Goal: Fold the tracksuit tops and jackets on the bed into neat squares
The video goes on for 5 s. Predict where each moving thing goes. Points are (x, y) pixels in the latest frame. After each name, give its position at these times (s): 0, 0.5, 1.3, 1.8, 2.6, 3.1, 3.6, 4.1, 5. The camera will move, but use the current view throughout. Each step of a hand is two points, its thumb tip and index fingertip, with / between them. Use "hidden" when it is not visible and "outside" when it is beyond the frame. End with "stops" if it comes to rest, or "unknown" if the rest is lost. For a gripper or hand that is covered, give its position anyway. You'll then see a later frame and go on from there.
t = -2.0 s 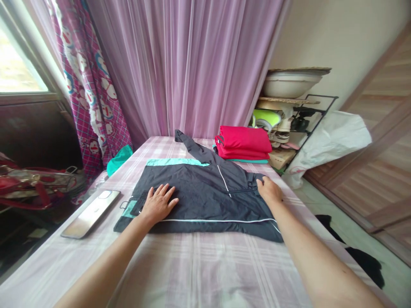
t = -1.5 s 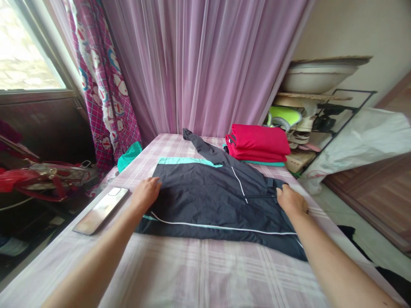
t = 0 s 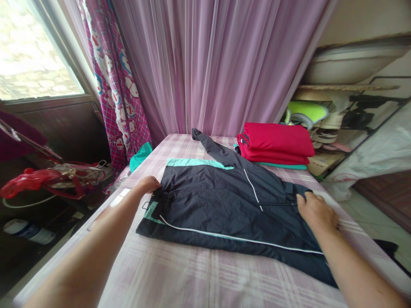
dark grey tracksuit jacket with mint panels: (227, 209) (228, 209) (217, 209) (213, 210) (216, 210) (213, 203) stops
left hand: (160, 188)/(159, 190) (155, 182)/(155, 182) (180, 181)/(177, 173) (179, 186)/(175, 176) (179, 184)/(175, 175) (176, 177)/(175, 175) (198, 205)/(198, 192) stops
right hand: (298, 194)/(300, 197) (302, 197)/(303, 202) (241, 158)/(240, 158) (230, 153)/(232, 152) (223, 164)/(224, 159) (217, 211)/(214, 198) (238, 210)/(235, 197) (291, 205)/(292, 198) (292, 204)/(289, 205)

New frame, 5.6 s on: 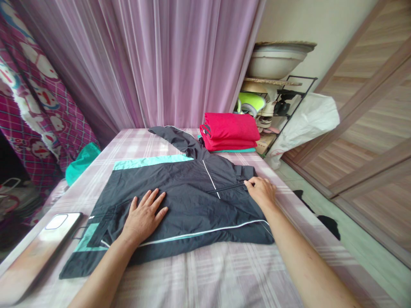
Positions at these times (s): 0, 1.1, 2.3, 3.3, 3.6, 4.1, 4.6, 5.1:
left hand: (165, 208)/(165, 193) (164, 208)/(164, 193) (165, 209)/(165, 194) (168, 209)/(166, 194) (155, 208)/(152, 194) stops
right hand: (247, 181)/(248, 186) (260, 186)/(259, 191) (220, 174)/(223, 167) (210, 193)/(208, 185) (214, 194)/(211, 187) (224, 191)/(221, 186) (217, 196)/(214, 191) (218, 196)/(215, 191)

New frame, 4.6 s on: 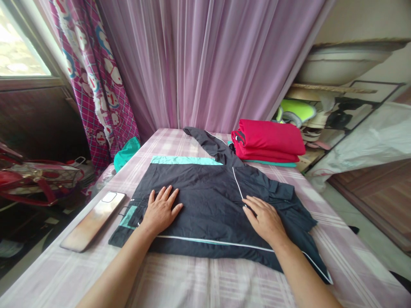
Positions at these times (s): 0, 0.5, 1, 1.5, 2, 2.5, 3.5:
dark grey tracksuit jacket with mint panels: (210, 205) (210, 205) (210, 205) (210, 205) (209, 207) (209, 206) (212, 213)
left hand: (181, 204)/(178, 190) (182, 203)/(179, 190) (183, 203)/(178, 189) (181, 202)/(178, 189) (180, 202)/(178, 190) (162, 159)/(165, 155) unknown
right hand: (245, 207)/(241, 201) (247, 206)/(243, 201) (247, 207)/(242, 201) (246, 180)/(241, 177) (240, 166)/(239, 167) (243, 167)/(240, 168) (247, 185)/(246, 183)

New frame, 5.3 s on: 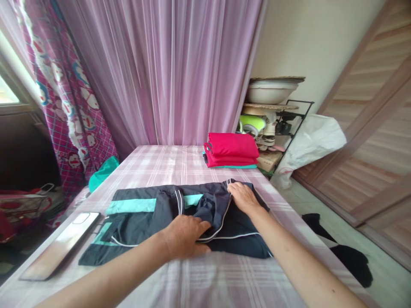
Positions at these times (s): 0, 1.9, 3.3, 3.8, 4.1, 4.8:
dark grey tracksuit jacket with mint panels: (186, 217) (191, 223) (189, 226) (189, 218) stops
left hand: (209, 252)/(209, 231) (169, 191)/(171, 189) (137, 190)/(136, 192) (149, 190)/(151, 188) (148, 193)/(150, 187) unknown
right hand: (232, 192)/(227, 193) (238, 179)/(240, 184) (221, 183)/(221, 185) (210, 179)/(207, 174) (198, 190)/(195, 186) (229, 190)/(223, 190)

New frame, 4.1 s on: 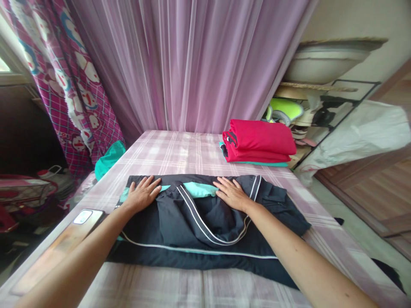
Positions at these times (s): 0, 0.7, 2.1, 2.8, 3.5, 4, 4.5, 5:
right hand: (217, 190)/(212, 183) (256, 193)/(247, 192) (253, 178)/(252, 181) (263, 202)/(258, 209) (232, 205)/(226, 193) (221, 215)/(215, 200) (259, 206)/(256, 208) (247, 184)/(245, 188)

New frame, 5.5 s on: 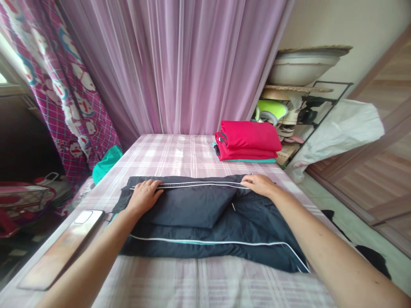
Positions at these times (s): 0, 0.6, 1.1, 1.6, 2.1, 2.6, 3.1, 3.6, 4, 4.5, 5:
left hand: (162, 189)/(162, 185) (170, 193)/(171, 182) stops
right hand: (241, 183)/(241, 184) (203, 195)/(205, 183) (213, 183)/(213, 173) (236, 183)/(236, 177) (258, 180)/(248, 172) (270, 175)/(267, 178) (228, 179)/(229, 172) (197, 192)/(198, 180) (196, 201)/(197, 188) (197, 200)/(198, 188) (199, 201)/(201, 189)

